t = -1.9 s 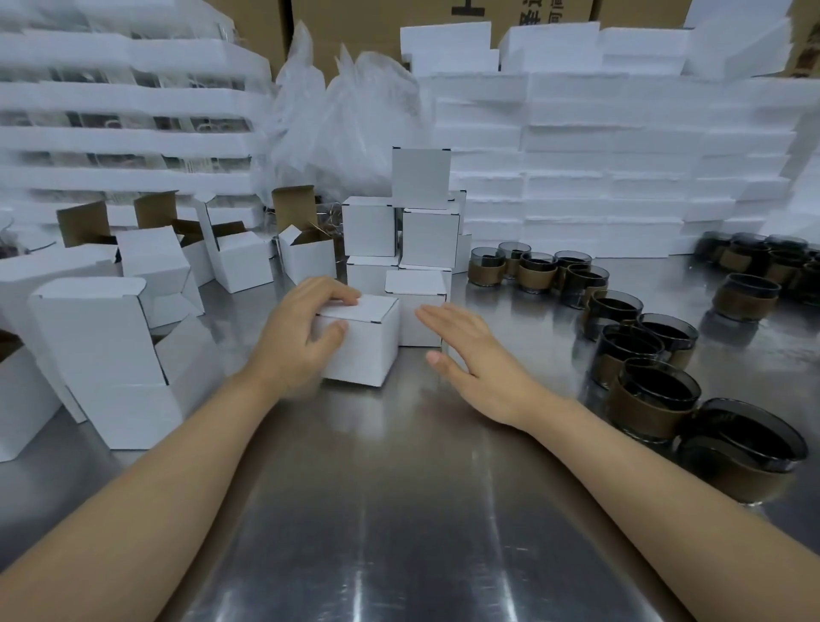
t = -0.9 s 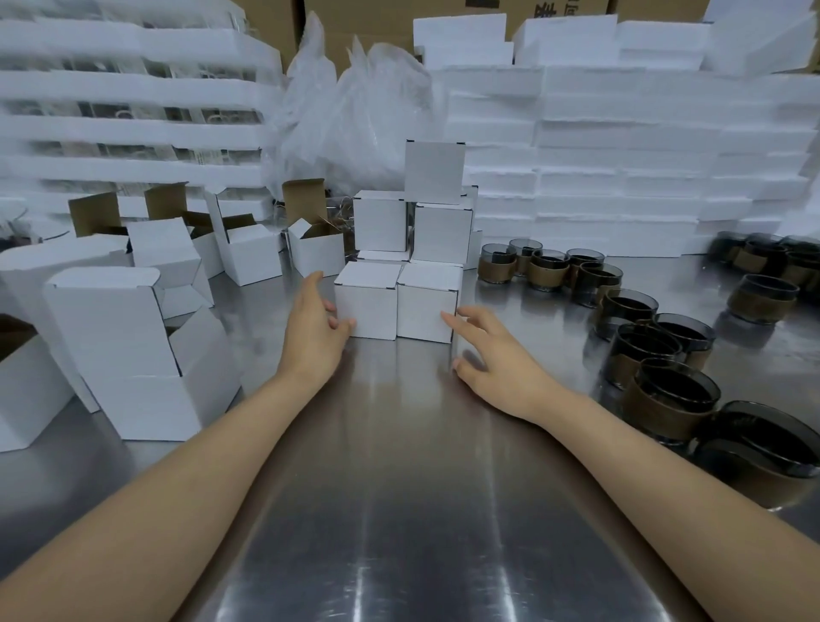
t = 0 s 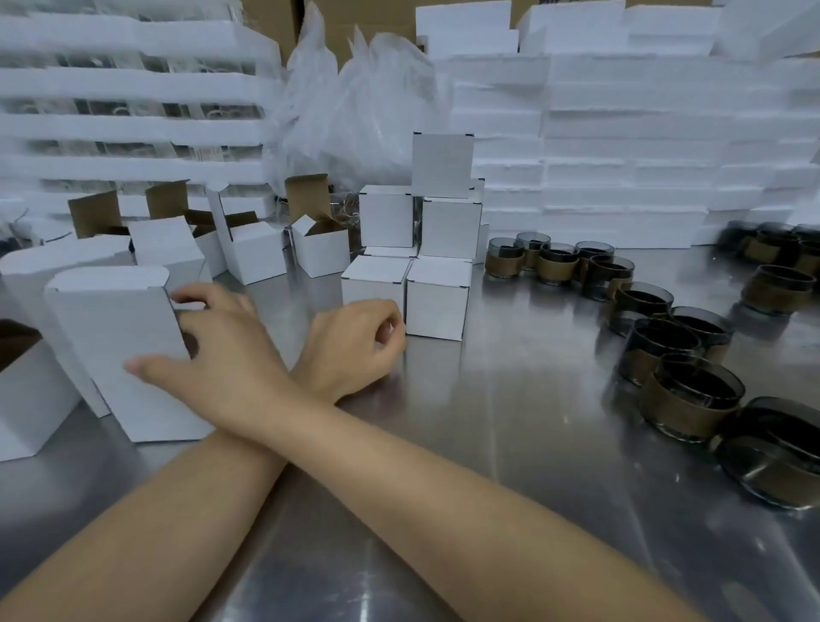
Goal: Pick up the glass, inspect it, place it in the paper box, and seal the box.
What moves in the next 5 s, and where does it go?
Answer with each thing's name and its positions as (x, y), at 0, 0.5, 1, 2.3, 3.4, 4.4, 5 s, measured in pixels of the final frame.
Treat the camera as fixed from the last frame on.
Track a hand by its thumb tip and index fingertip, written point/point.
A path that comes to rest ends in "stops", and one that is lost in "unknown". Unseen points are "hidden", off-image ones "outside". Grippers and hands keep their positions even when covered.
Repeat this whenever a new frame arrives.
small white cardboard box: (167, 382) (480, 278) (457, 339) (478, 335) (466, 341) stops
smoky glass with brown sleeve: (639, 308) (639, 308) (639, 308) (639, 308) (611, 314) (545, 286) (536, 231)
left hand: (397, 326)/(395, 333) (387, 312)/(394, 319) (464, 356)/(441, 291) (437, 322)/(438, 313) (452, 338)/(444, 299) (447, 333)/(443, 313) (449, 322)/(437, 266)
right hand: (138, 353)/(160, 333) (526, 252)/(526, 251) (455, 310)/(464, 294) (501, 300)/(489, 287) (542, 316)/(559, 285) (552, 280)/(547, 280) (560, 227)/(556, 203)

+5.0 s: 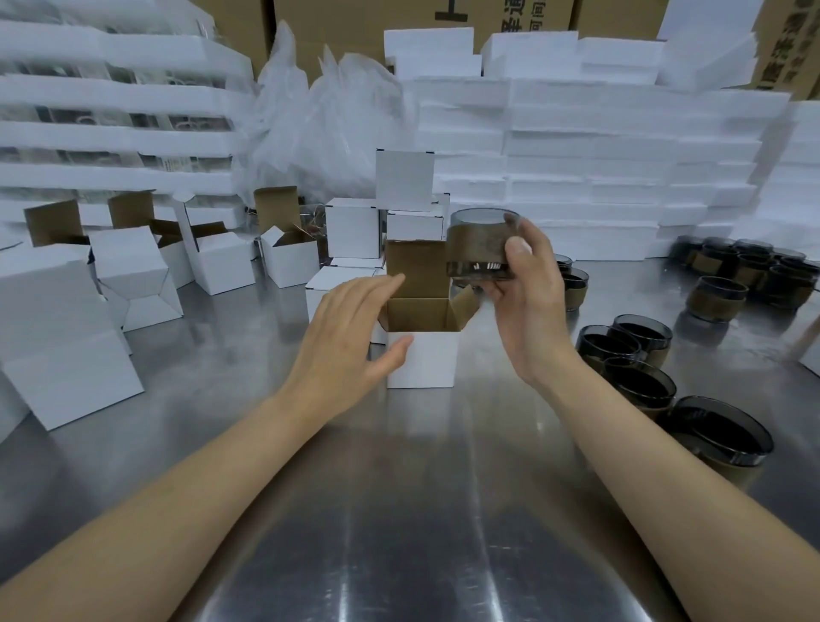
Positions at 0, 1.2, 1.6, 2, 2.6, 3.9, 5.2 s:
small white cardboard box: (422, 346) (411, 361) stops
smoky glass with brown sleeve: (482, 244) (403, 301) (412, 290) (413, 306) (414, 297) (411, 293) (417, 286)
left hand: (407, 330)/(395, 277) (399, 331)/(384, 281) (397, 321)/(372, 259) (410, 332)/(396, 268) (412, 326)/(383, 250) (390, 289)/(386, 292) (405, 323)/(391, 272)
right hand: (506, 240)/(503, 218) (373, 342)/(419, 261) (419, 310)/(438, 258) (429, 327)/(433, 252) (432, 324)/(426, 258) (422, 315)/(419, 328) (424, 324)/(440, 261)

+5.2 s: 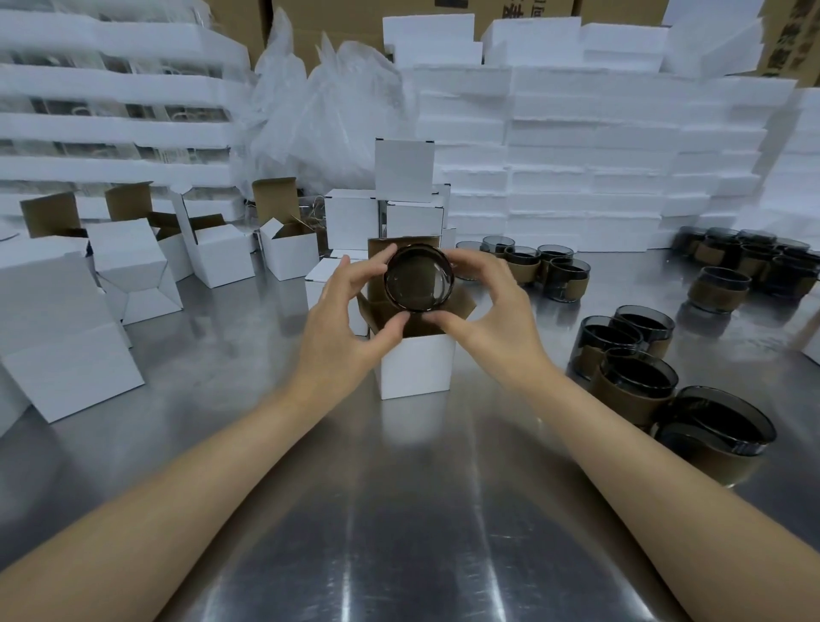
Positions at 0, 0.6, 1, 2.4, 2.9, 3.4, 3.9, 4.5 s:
smoky glass with brown sleeve: (418, 277) (410, 283) (412, 293) (398, 294) (397, 314) (399, 315) hidden hidden
left hand: (405, 314)/(391, 262) (413, 320)/(379, 249) (419, 321)/(388, 249) (413, 319)/(385, 261) (402, 316)/(383, 307) (309, 268)/(330, 262) (383, 304)/(388, 278) (382, 289)/(405, 292)
right hand: (425, 315)/(441, 251) (426, 316)/(430, 244) (397, 329)/(417, 257) (422, 313)/(414, 271) (431, 309)/(414, 306) (479, 284)/(470, 250) (427, 310)/(431, 261) (427, 301)/(420, 292)

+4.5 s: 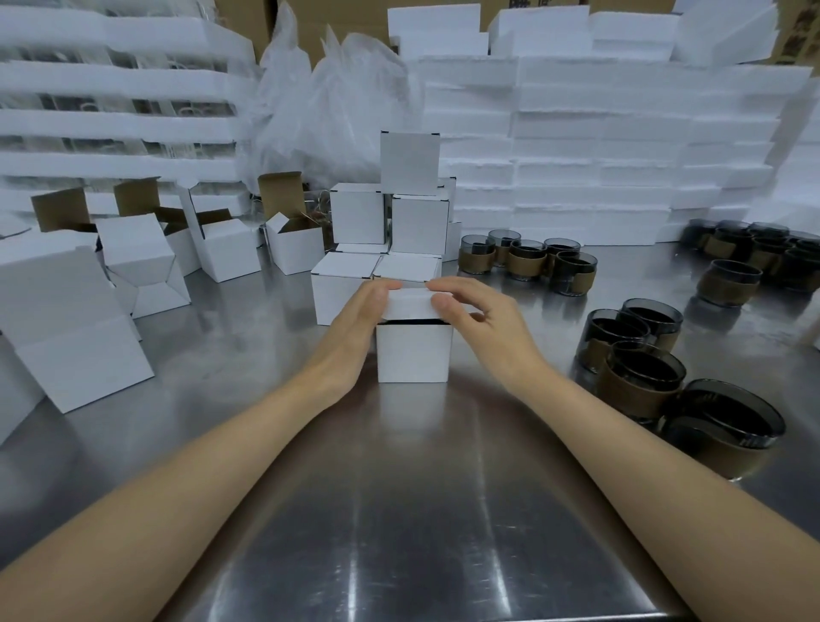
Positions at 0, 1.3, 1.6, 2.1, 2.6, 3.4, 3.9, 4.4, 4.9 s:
small white cardboard box: (414, 339) (413, 342) (415, 336) (478, 311) (462, 290) (463, 275) stops
small white cardboard box: (81, 344) (81, 344) (81, 344) (81, 344) (81, 344) (81, 344) (80, 338) (321, 325) (383, 360)
left hand: (388, 281)/(411, 285) (398, 305)/(405, 292) (427, 345)/(405, 285) (379, 293)/(396, 299) (376, 319)/(391, 310) (206, 272)/(190, 291) (187, 311)/(151, 283) (358, 284)/(355, 253) (405, 335)/(400, 274)
right hand: (433, 294)/(425, 285) (436, 310)/(438, 320) (433, 315)/(428, 319) (487, 298)/(492, 276) (495, 307)/(499, 276) (487, 311)/(496, 285) (487, 313)/(496, 286) (472, 309)/(468, 304) (410, 313)/(402, 282)

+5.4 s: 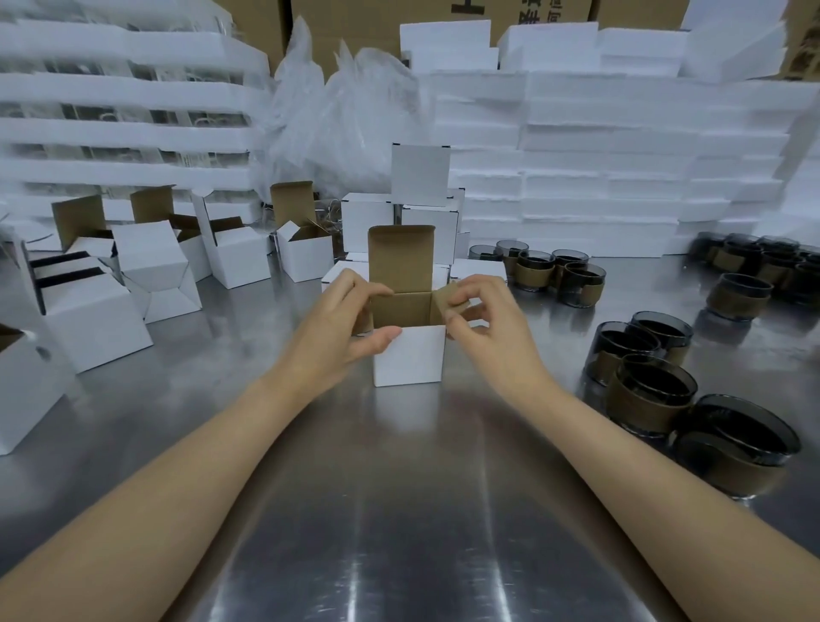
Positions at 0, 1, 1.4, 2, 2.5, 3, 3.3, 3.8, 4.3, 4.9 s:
smoky glass with brown sleeve: (623, 350) (623, 350) (598, 340) (513, 325) (497, 259) (432, 283) (416, 288) stops
left hand: (394, 323)/(389, 289) (413, 343)/(395, 328) (421, 342)/(402, 325) (412, 322)/(391, 306) (424, 318)/(416, 263) (427, 319)/(394, 238) (406, 320)/(381, 235) (409, 321)/(384, 242) stops
right hand: (449, 315)/(448, 305) (488, 280)/(488, 309) (542, 337)/(531, 307) (487, 333)/(527, 291) (446, 280)/(516, 225) (429, 326)/(444, 250) (430, 319)/(442, 257) (428, 318)/(441, 261) (438, 319)/(443, 255) (447, 298)/(441, 253)

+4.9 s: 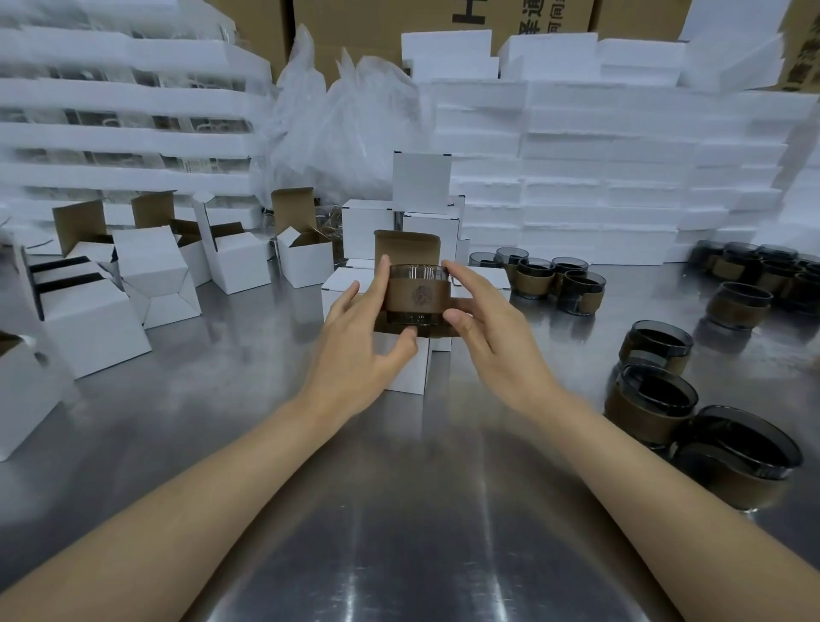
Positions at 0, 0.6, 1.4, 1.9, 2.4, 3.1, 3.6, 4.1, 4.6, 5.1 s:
smoky glass with brown sleeve: (418, 296) (419, 300) (418, 297) (429, 299) (419, 288) (420, 287) (432, 290) (425, 288) stops
left hand: (414, 326)/(382, 250) (415, 323)/(383, 256) (417, 322)/(383, 252) (431, 321)/(411, 257) (426, 317)/(390, 250) (434, 316)/(388, 255) (420, 304)/(400, 257) (419, 312)/(391, 259) (419, 320)/(398, 249) (419, 312)/(396, 269)
right hand: (447, 307)/(441, 262) (450, 308)/(444, 264) (448, 306)/(443, 263) (398, 331)/(427, 271) (436, 312)/(439, 264) (434, 311)/(442, 289) (462, 289)/(427, 305) (445, 304)/(438, 296) (441, 308)/(436, 286) (437, 316)/(440, 272)

